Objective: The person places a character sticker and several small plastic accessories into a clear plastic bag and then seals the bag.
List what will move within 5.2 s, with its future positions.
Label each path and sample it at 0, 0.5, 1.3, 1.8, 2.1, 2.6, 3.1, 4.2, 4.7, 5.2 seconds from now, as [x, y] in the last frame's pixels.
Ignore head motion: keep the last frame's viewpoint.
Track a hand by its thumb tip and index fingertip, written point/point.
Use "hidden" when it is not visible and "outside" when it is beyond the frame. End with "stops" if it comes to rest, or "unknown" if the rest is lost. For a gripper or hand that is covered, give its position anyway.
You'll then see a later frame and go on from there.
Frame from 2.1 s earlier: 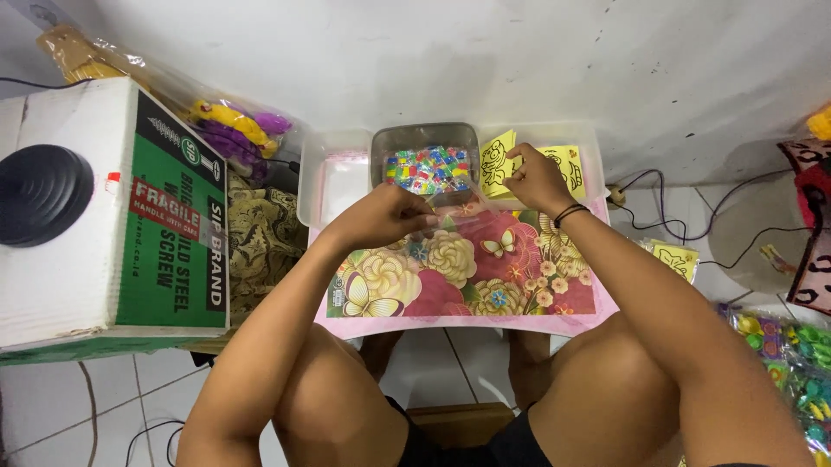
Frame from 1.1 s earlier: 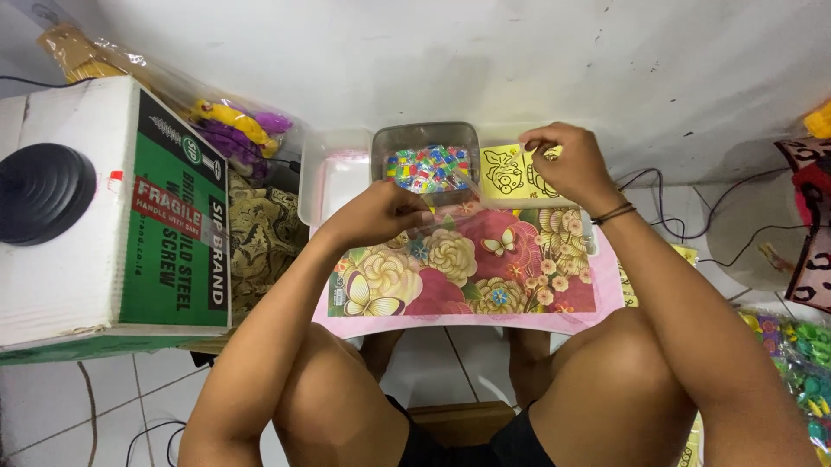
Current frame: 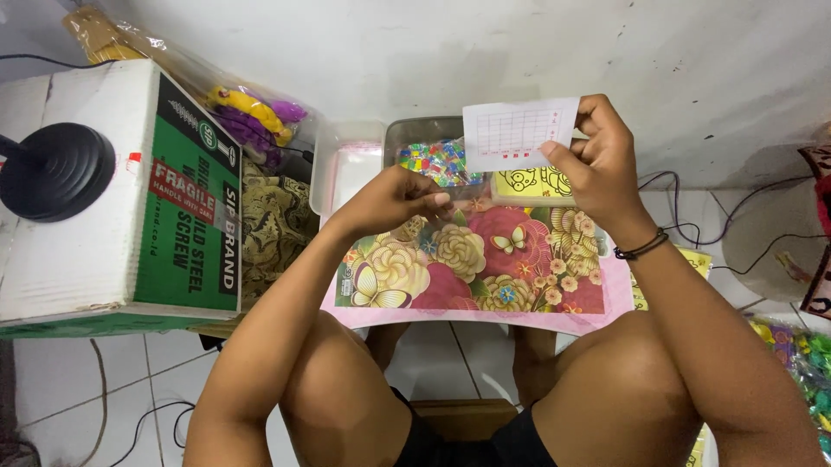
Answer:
yellow fish sticker card: [519, 134] [513, 154] [499, 194] [510, 199] [493, 196] [479, 185] [459, 211] [443, 145] [411, 136] [408, 139]
clear plastic bag: [461, 204] [458, 209] [460, 209] [459, 212] [475, 202] [479, 185] [469, 199] [466, 139] [434, 130] [430, 133]
left hand: [444, 200]/[448, 210] [448, 203]/[452, 219] [448, 216]/[448, 227] [431, 154]/[453, 193] [441, 174]/[446, 170] [438, 190]/[441, 184] [450, 189]/[454, 185] [415, 155]/[422, 140] [383, 147]/[389, 133] [381, 149]/[386, 138]
right hand: [549, 145]/[565, 118] [553, 145]/[554, 129] [518, 187]/[516, 170] [529, 191]/[515, 189] [514, 204]/[508, 205] [517, 165]/[509, 139] [502, 187]/[489, 151] [530, 139]/[540, 100] [516, 157]/[508, 138] [458, 204]/[456, 191]

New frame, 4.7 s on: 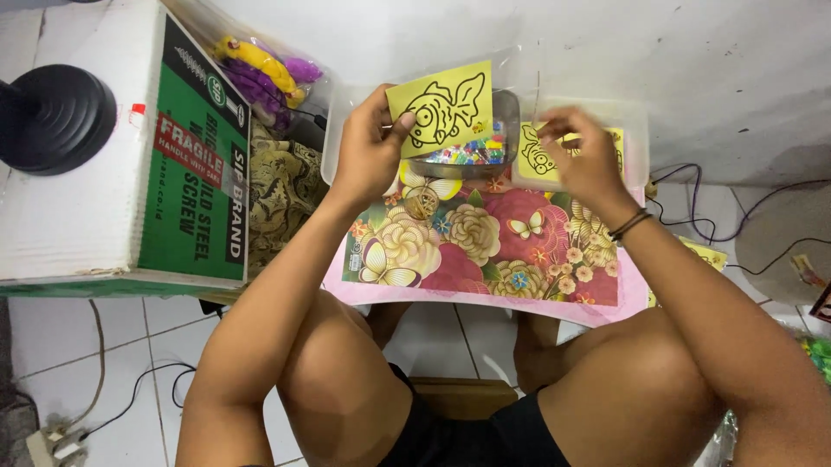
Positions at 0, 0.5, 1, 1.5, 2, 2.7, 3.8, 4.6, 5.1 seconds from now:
yellow fish sticker card: [441, 110] [438, 113] [442, 121] [473, 143] [482, 145] [496, 165] [479, 144] [463, 135] [465, 141]
clear plastic bag: [467, 105] [463, 108] [468, 117] [501, 139] [513, 143] [522, 163] [506, 143] [487, 135] [489, 139]
strip of small colorful plastic pieces: hidden [491, 148] [545, 123] [564, 130] [553, 137] [518, 153] [462, 120] [449, 108] [452, 113]
left hand: [411, 120]/[418, 104] [408, 122]/[414, 111] [410, 124]/[419, 102] [440, 141]/[448, 122] [449, 146]/[461, 119] [463, 161]/[475, 146] [449, 130]/[452, 137] [435, 120]/[444, 124] [438, 122]/[448, 131]
right hand: [547, 141]/[541, 120] [477, 187]/[475, 172] [556, 119]/[555, 100] [580, 123]/[587, 98] [559, 141]/[576, 93] [531, 152]/[535, 137] [538, 107]/[530, 133] [449, 232]/[426, 215] [443, 216]/[436, 215]

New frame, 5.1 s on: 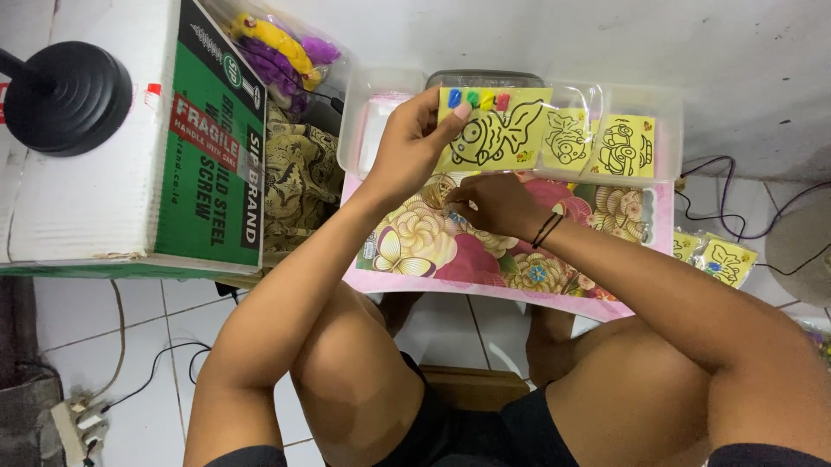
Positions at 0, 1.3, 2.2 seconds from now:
yellow fish sticker card: [491, 130] [483, 128] [472, 115]
clear plastic bag: [517, 128] [509, 130] [507, 109]
strip of small colorful plastic pieces: [479, 100] [470, 98] [452, 86]
left hand: [464, 109]/[473, 118] [452, 109]/[465, 107] [436, 99]/[451, 100]
right hand: [460, 206]/[453, 206] [443, 181]/[452, 188] [629, 96]/[627, 85]

